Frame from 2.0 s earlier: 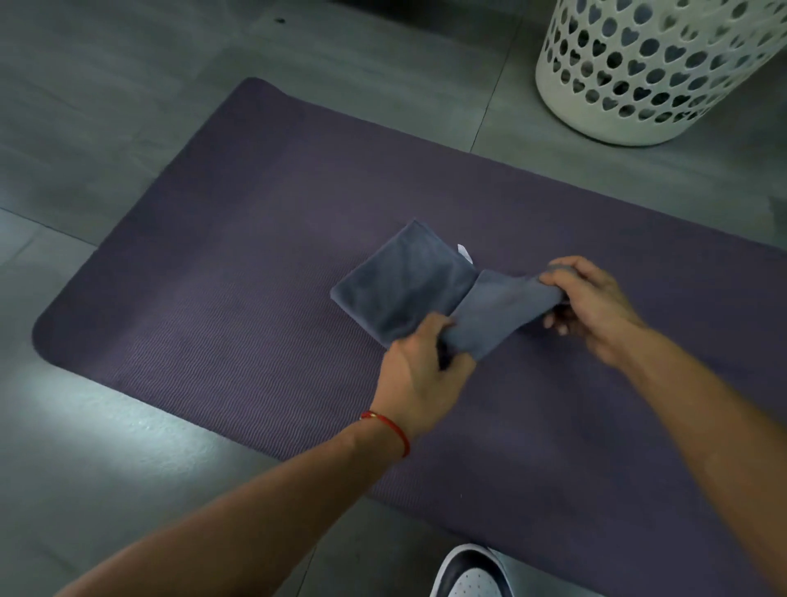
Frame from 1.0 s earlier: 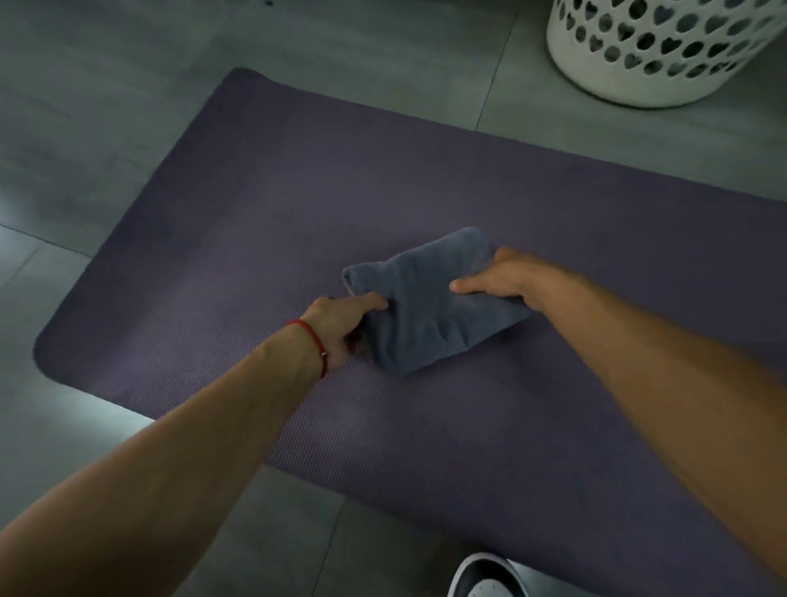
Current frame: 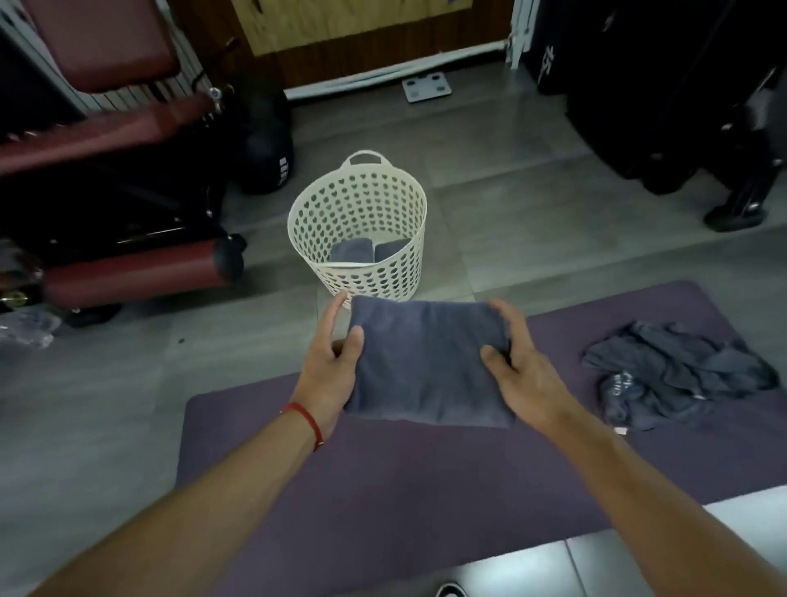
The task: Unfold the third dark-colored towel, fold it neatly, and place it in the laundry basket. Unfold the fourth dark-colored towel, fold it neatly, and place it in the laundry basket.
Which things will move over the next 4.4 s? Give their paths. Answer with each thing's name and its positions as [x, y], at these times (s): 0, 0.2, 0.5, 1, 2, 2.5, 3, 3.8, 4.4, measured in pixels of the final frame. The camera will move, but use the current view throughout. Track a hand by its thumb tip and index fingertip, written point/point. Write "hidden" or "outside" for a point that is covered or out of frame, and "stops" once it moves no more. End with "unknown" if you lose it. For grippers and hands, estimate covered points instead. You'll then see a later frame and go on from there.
folded gray-blue towel: [428, 361] [369, 315] [269, 256] [343, 164] [379, 238] [382, 246] [386, 252] [331, 89] hidden
left hand: [361, 327]/[347, 289] [271, 286]/[271, 232] [170, 238]/[171, 201] [297, 187]/[296, 170] [376, 266]/[372, 259] [377, 267]/[373, 269] [394, 264]/[376, 258] [258, 113]/[227, 130] [204, 557]/outside
right hand: [486, 348]/[488, 300] [468, 300]/[440, 267] [369, 229]/[345, 210] [390, 179]/[371, 161] [387, 226]/[374, 227] [395, 231]/[380, 233] [397, 243]/[374, 249] [314, 135]/[278, 143] [318, 368]/[262, 389]

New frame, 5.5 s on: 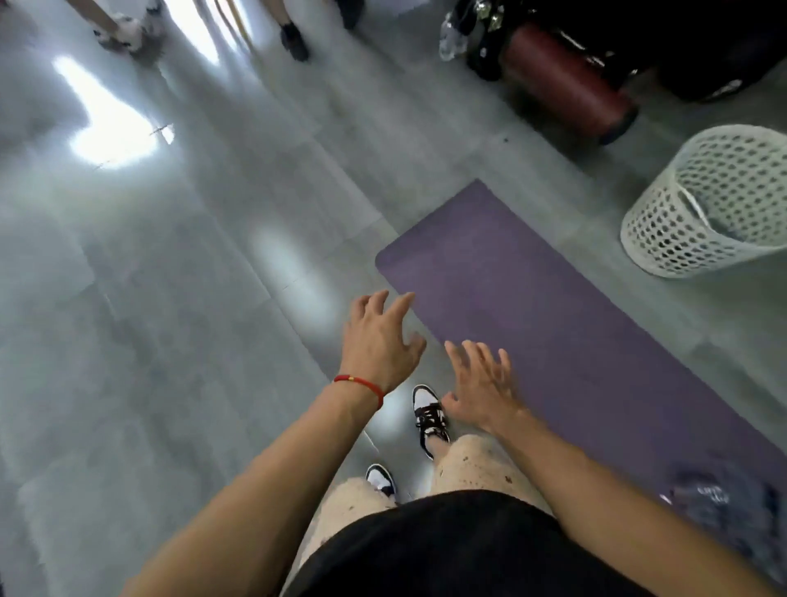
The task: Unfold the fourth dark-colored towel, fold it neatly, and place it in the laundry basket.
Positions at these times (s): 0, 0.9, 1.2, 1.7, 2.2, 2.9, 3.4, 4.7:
gray-blue towel with white CHARS logo: [713, 507] [713, 507] [713, 507] [713, 507] [639, 453] [561, 380] [565, 361] [571, 364]
left hand: [417, 335]/[410, 295] [701, 469]/[737, 426] [673, 449]/[690, 426] [622, 425]/[646, 417] [625, 428]/[618, 427] [556, 342]/[563, 341] [541, 350]/[556, 340] [578, 340]/[564, 337]
right hand: [447, 391]/[452, 338] [667, 525]/[718, 525] [665, 503]/[699, 512] [661, 474]/[683, 483] [604, 429]/[603, 421] [601, 411]/[603, 405] [607, 439]/[615, 441] [643, 456]/[641, 459]

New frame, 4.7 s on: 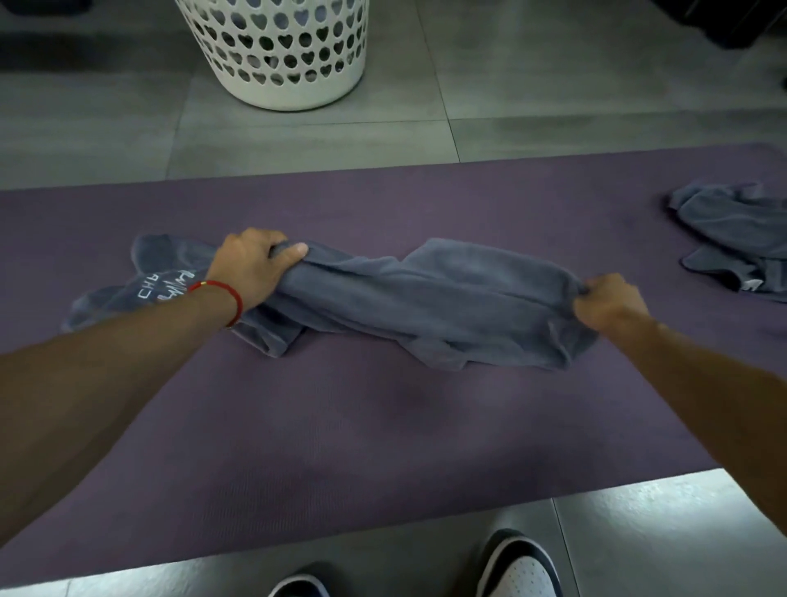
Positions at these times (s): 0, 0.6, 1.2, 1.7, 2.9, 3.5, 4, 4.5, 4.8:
gray-blue towel with white CHARS logo: [369, 299] [341, 316] [365, 136] [392, 288] [402, 304] [448, 310] [440, 323] [439, 277] [407, 278]
left hand: [303, 242]/[282, 266] [263, 321]/[264, 312] outside [381, 382]/[379, 397] [557, 196]/[545, 195] [593, 194]/[579, 202] [507, 275]/[523, 250] [189, 360]/[170, 304] [185, 340]/[164, 323]
right hand: [582, 302]/[583, 309] [454, 266]/[443, 231] [662, 38]/[678, 6] [611, 351]/[609, 332] [644, 400]/[641, 399] [697, 393]/[713, 405] [687, 385]/[722, 405] [327, 326]/[324, 292] [283, 322]/[272, 293]

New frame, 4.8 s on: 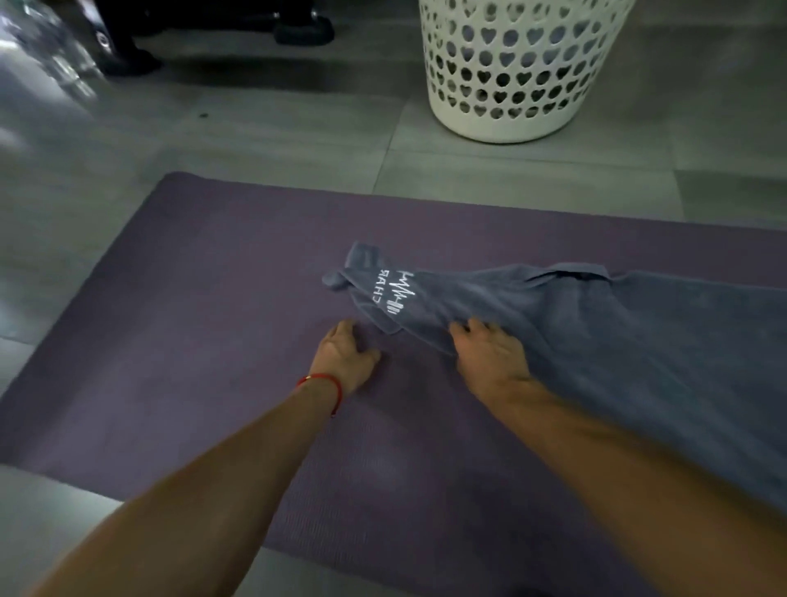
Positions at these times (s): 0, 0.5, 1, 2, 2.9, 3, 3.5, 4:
gray-blue towel with white CHARS logo: [603, 345] [611, 334] [530, 366] [474, 397] [563, 381] [561, 379] [561, 383] [565, 402]
left hand: [372, 351]/[355, 329] [418, 311]/[402, 298] [343, 353]/[349, 337] [248, 440]/[250, 423] [422, 464]/[421, 454] [417, 459]/[419, 450] [425, 462]/[428, 450] [401, 504]/[406, 488]
right hand: [466, 360]/[460, 327] [476, 366]/[478, 369] [400, 266]/[403, 256] [352, 275]/[339, 236] [646, 517]/[645, 502] [652, 512]/[649, 508] [629, 542]/[638, 527] [634, 541]/[639, 543]

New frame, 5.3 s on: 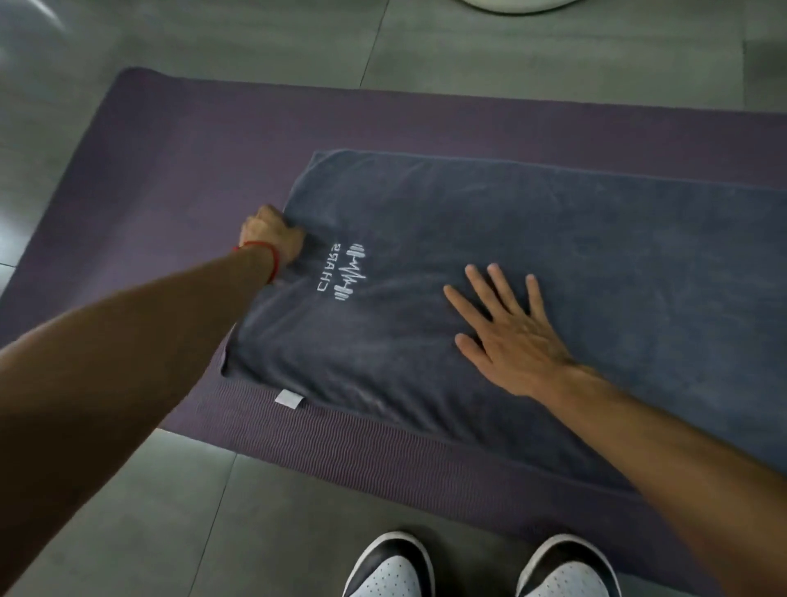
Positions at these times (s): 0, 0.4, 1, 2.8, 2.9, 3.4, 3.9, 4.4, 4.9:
gray-blue towel with white CHARS logo: [559, 295] [574, 316] [635, 336] hidden hidden [771, 364] outside outside outside
left hand: [300, 234]/[278, 228] [331, 165]/[337, 176] [582, 178]/[581, 178] unknown
right hand: [460, 333]/[457, 284] [458, 334]/[456, 285] [519, 313]/[516, 321] unknown

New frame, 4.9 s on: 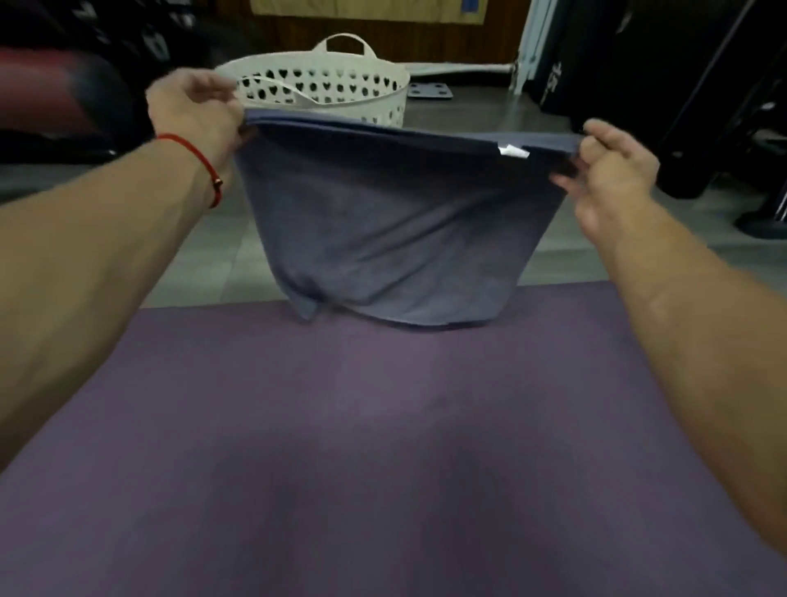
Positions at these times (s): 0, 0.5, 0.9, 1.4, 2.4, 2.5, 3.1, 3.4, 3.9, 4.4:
gray-blue towel with white CHARS logo: [400, 222] [371, 374] [372, 433] [370, 390] [377, 361] [375, 360] [381, 428] [382, 428] [360, 423] [330, 427]
left hand: [234, 112]/[233, 85] [232, 458]/[241, 448] outside/[231, 572] [206, 424]/[215, 417] [263, 362]/[249, 364] [257, 394]/[240, 397] [235, 488]/[215, 479] [413, 438]/[411, 405] [390, 452]/[401, 423] [336, 449]/[334, 417]
right hand: [577, 148]/[578, 127] [518, 413]/[517, 407] [522, 543]/[513, 522] [526, 412]/[517, 400] [462, 343]/[488, 341] [473, 362]/[502, 362] [504, 449]/[505, 446] [504, 421]/[507, 438] [436, 399]/[444, 393] [363, 447]/[364, 433]

